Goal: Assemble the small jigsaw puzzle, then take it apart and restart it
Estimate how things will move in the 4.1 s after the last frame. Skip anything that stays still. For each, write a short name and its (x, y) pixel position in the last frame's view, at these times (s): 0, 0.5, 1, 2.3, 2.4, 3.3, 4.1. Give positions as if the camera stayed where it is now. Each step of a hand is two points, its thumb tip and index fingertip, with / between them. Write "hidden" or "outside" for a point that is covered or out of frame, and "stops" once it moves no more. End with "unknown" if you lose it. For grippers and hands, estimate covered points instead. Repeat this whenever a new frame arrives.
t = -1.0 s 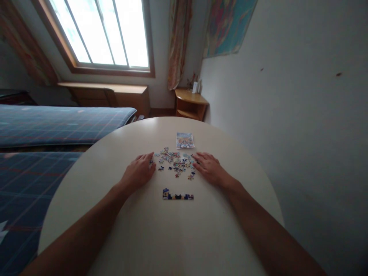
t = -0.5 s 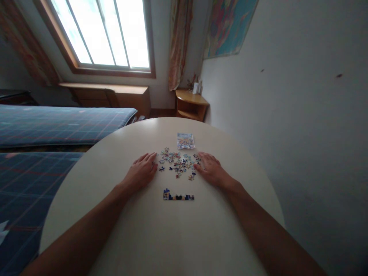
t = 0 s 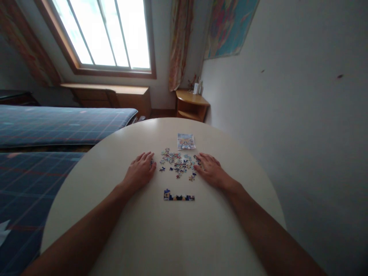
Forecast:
left hand: (154, 163)/(153, 154) (160, 166)/(164, 154) (160, 165)/(164, 155) (176, 190)/(183, 171) (177, 190)/(183, 173) (178, 187)/(183, 173) (177, 183)/(182, 173)

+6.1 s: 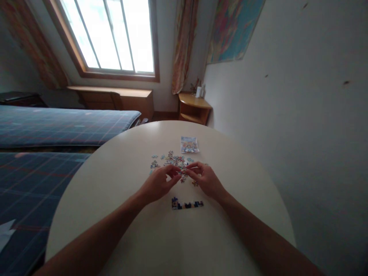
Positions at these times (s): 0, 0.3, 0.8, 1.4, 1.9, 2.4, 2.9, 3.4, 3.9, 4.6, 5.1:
dark blue and white puzzle piece: (183, 171) (181, 173) (178, 178) (174, 185) stops
left hand: (180, 176)/(180, 174) (180, 175)/(180, 176) (175, 179)/(174, 180) (162, 184)/(164, 168) (149, 169)/(149, 164) (148, 175)/(146, 172) (150, 172)/(146, 170) (150, 174)/(146, 174) (149, 172)/(145, 174) (156, 167)/(153, 164) (167, 172)/(168, 165)
right hand: (185, 171)/(186, 169) (182, 173)/(182, 173) (181, 180)/(176, 174) (176, 187)/(171, 182) (190, 180)/(184, 170) (200, 172)/(201, 159) (200, 172)/(200, 161) (200, 171)/(200, 161) (194, 178)/(190, 171) (196, 179)/(192, 170) (196, 178)/(195, 164)

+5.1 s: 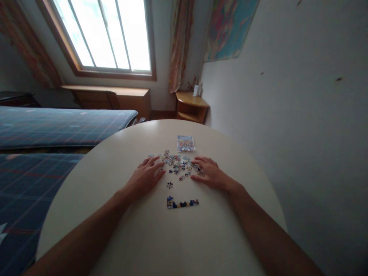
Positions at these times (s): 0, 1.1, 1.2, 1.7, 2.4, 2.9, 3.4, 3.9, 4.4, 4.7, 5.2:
pale blue-green puzzle piece: hidden (195, 163) (195, 163) (195, 159) (179, 169) (178, 170) (179, 170) (178, 172) stops
left hand: (163, 171)/(164, 163) (160, 166)/(161, 159) (161, 166)/(162, 160) (170, 172)/(173, 170) (177, 173)/(178, 168) (175, 171)/(178, 171) (176, 172)/(176, 172) (178, 174)/(176, 171) (176, 174)/(174, 177) stops
right hand: (192, 176)/(191, 162) (193, 165)/(192, 162) (193, 165)/(192, 163) (195, 156)/(194, 158) (179, 175)/(177, 165) (179, 174)/(178, 167) (180, 174)/(177, 167) (180, 178)/(172, 164) (182, 177)/(178, 171) stops

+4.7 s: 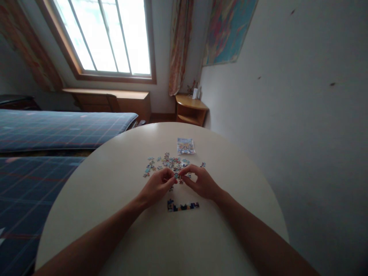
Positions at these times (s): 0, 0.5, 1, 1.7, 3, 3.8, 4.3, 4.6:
pale blue-green puzzle piece: (177, 176) (177, 176) (178, 175) (179, 176) (191, 185) stops
left hand: (177, 179)/(174, 182) (176, 177)/(175, 181) (176, 175)/(176, 179) (176, 177)/(176, 181) (153, 166)/(155, 159) (154, 166)/(157, 157) (163, 169)/(167, 161) (165, 169)/(169, 161)
right hand: (182, 177)/(180, 176) (181, 179)/(179, 174) (181, 179)/(180, 174) (183, 181)/(182, 176) (198, 171)/(196, 166) stops

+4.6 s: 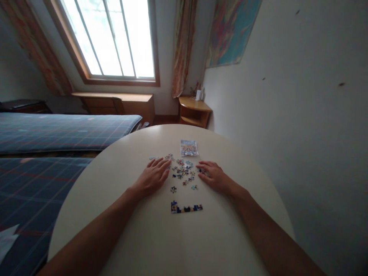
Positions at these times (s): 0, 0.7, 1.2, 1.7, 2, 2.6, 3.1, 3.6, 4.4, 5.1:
left hand: (168, 171)/(172, 162) (162, 168)/(164, 164) (166, 172)/(171, 167) (164, 170)/(167, 165) (168, 171)/(172, 166) (171, 176)/(177, 173) (174, 180)/(181, 176) (176, 183)/(184, 176) (178, 183)/(186, 179) (185, 196)/(193, 189)
right hand: (199, 174)/(196, 167) (200, 174)/(196, 167) (200, 174)/(196, 167) (200, 171)/(196, 167) (198, 170)/(193, 165) (192, 177)/(187, 171) (188, 178)/(183, 168) (188, 177)/(183, 167) (186, 173)/(186, 167) (188, 172)/(188, 169)

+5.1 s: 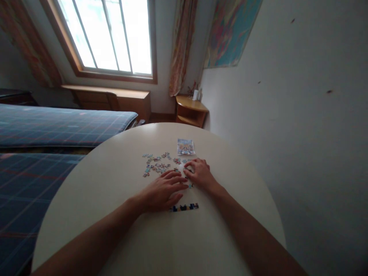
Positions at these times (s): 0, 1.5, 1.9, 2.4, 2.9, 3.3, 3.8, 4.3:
left hand: (181, 195)/(190, 188) (179, 202)/(193, 192) (180, 199)/(192, 193) (180, 198)/(192, 190) (182, 195)/(190, 190) (181, 192)/(188, 186) (182, 200)/(190, 195) (181, 200)/(192, 194)
right hand: (185, 170)/(185, 167) (193, 193)/(195, 191) (194, 194)/(195, 190) (193, 191)/(190, 187) (194, 194)/(193, 187) (192, 188)/(191, 188) (193, 185)/(192, 186) (193, 191)/(194, 190)

